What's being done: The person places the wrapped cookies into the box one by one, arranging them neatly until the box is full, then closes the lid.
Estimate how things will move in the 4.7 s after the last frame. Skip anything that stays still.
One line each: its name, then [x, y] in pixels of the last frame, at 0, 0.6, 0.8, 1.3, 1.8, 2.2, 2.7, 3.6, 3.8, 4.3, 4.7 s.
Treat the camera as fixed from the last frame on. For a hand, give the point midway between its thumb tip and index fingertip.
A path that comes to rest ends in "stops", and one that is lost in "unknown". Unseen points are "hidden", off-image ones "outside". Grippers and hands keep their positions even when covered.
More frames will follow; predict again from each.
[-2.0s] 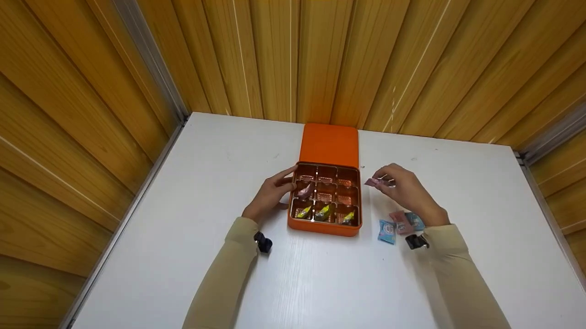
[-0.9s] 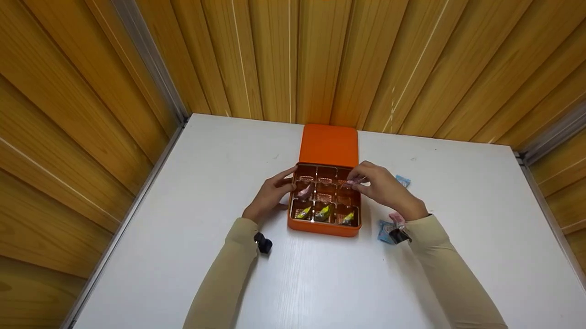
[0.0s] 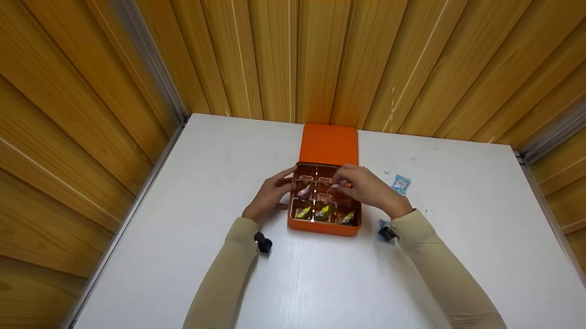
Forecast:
pink wrapped cookie: [337, 186] [329, 189] [328, 189] [325, 191] stops
right hand: [340, 191] [333, 193] [332, 193] [329, 195] [329, 196] [329, 196] [332, 195] [354, 189] [361, 191] [379, 197] [386, 201]

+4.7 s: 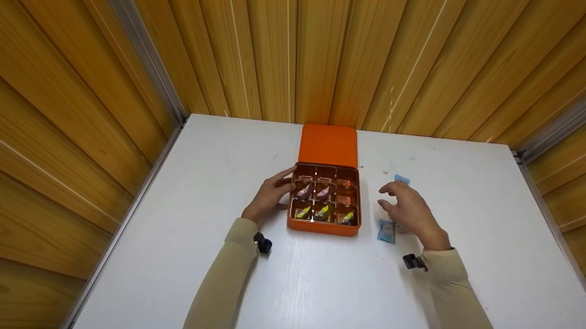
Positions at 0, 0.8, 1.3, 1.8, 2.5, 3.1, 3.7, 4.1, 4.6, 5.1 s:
pink wrapped cookie: [399, 226] [399, 226] [399, 226] [396, 218] [393, 221] [396, 220] [394, 218] [396, 218] [395, 216] [392, 209]
right hand: [385, 200] [397, 210] [401, 216] [401, 221] [399, 227] [401, 226] [399, 220] [400, 221] [398, 218] [395, 211]

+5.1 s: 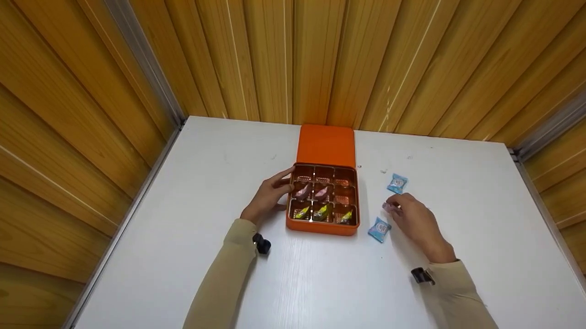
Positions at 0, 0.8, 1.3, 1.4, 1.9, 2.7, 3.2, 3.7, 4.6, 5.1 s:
pink wrapped cookie: [390, 207] [379, 196] [373, 193] [372, 192] [363, 188] [347, 190] [345, 193] stops
right hand: [393, 210] [383, 200] [378, 195] [376, 194] [367, 189] [351, 193] [348, 198] [348, 198] [351, 195] [363, 187]

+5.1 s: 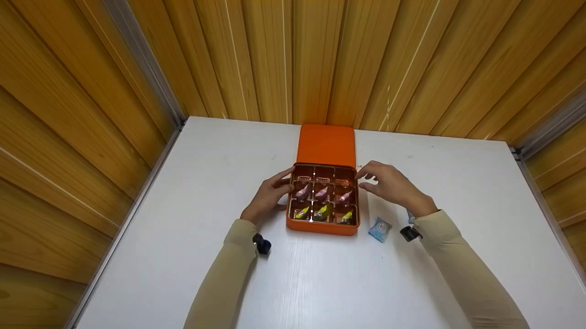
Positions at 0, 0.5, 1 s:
right hand: [363, 186] [378, 180] [388, 176]

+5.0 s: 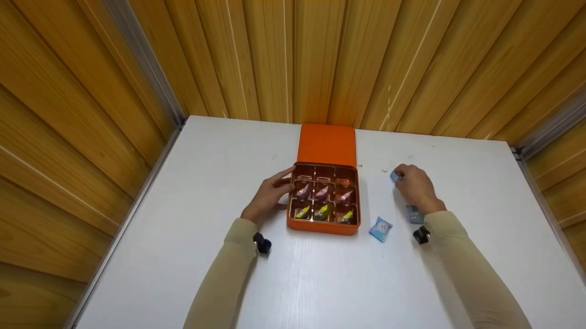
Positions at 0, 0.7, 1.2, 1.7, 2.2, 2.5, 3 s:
blue wrapped cookie: [396, 176] [395, 176] [393, 174] [389, 170] [383, 166] [379, 164] [371, 161]
right hand: [401, 179] [401, 178] [400, 176] [396, 173] [391, 169] [386, 166] [379, 164]

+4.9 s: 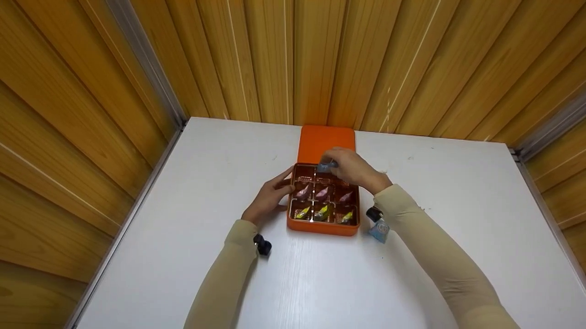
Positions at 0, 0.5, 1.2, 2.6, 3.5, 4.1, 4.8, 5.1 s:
blue wrapped cookie: [325, 167] [314, 169] [308, 171] [303, 174] stops
right hand: [329, 170] [317, 172] [310, 175] [306, 177] [316, 173] [331, 171] [353, 174] [362, 178]

